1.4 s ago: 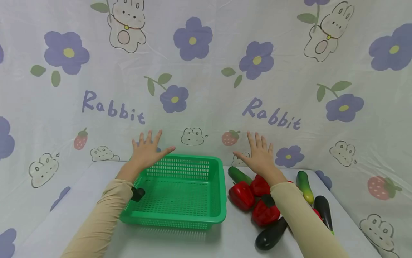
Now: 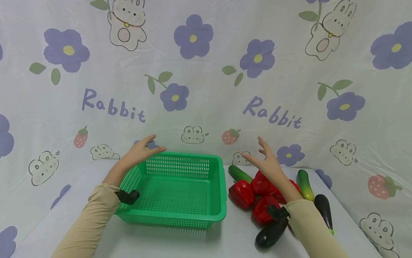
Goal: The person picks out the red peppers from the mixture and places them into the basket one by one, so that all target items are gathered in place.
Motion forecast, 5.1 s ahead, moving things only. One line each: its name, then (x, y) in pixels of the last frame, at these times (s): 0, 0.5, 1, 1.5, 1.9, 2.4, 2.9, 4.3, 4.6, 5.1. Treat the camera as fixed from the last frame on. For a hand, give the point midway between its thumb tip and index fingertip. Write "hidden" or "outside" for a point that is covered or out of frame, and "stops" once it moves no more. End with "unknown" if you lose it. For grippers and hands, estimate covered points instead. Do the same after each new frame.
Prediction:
left hand: (168, 140) (163, 143) (153, 144) (144, 147) (137, 150) (131, 154) (129, 157) (128, 168) stops
right hand: (252, 143) (258, 148) (263, 152) (272, 157) (279, 162) (288, 169) (296, 177) (308, 198) (307, 202) (306, 208)

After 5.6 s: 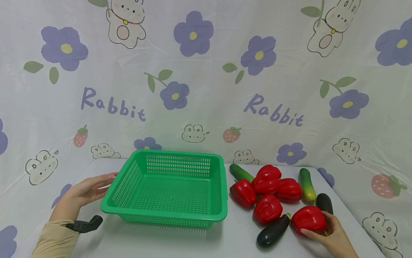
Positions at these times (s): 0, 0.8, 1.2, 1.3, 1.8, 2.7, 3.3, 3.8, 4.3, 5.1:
red bell pepper: (309, 221) (309, 220) (311, 218) (313, 216) (317, 202) (301, 187) (292, 185) (285, 183) (276, 179) (259, 171)
right hand: (307, 211) (305, 209) (308, 209) (311, 207) (316, 192) (300, 180) (292, 179) (285, 178) (277, 173) (261, 166)

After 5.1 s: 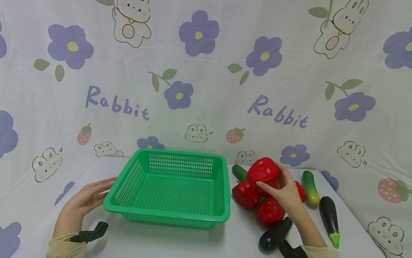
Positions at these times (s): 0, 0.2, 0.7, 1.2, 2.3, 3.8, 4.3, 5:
red bell pepper: (263, 173) (258, 171) (246, 167) (236, 163) (218, 155) (204, 163) (204, 167) (201, 173)
right hand: (265, 168) (260, 166) (250, 163) (240, 159) (222, 151) (209, 156) (209, 160) (205, 165)

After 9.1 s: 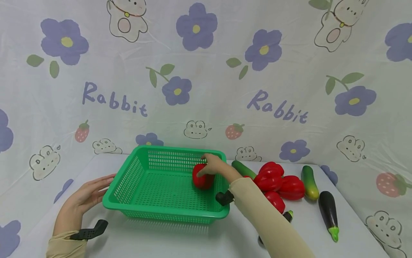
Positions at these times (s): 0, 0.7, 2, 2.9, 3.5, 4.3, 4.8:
right hand: (203, 163) (203, 159) (220, 155) (241, 156) (253, 160) (265, 166) (268, 170)

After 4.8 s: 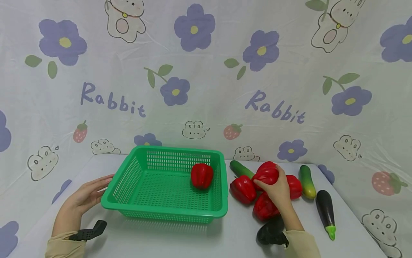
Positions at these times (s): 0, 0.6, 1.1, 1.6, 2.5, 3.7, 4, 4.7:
red bell pepper: (265, 178) (265, 178) (266, 178) (267, 174) (258, 163) (234, 154) (230, 152) (217, 147)
right hand: (265, 170) (265, 171) (265, 170) (268, 167) (259, 155) (236, 149) (232, 147) (219, 140)

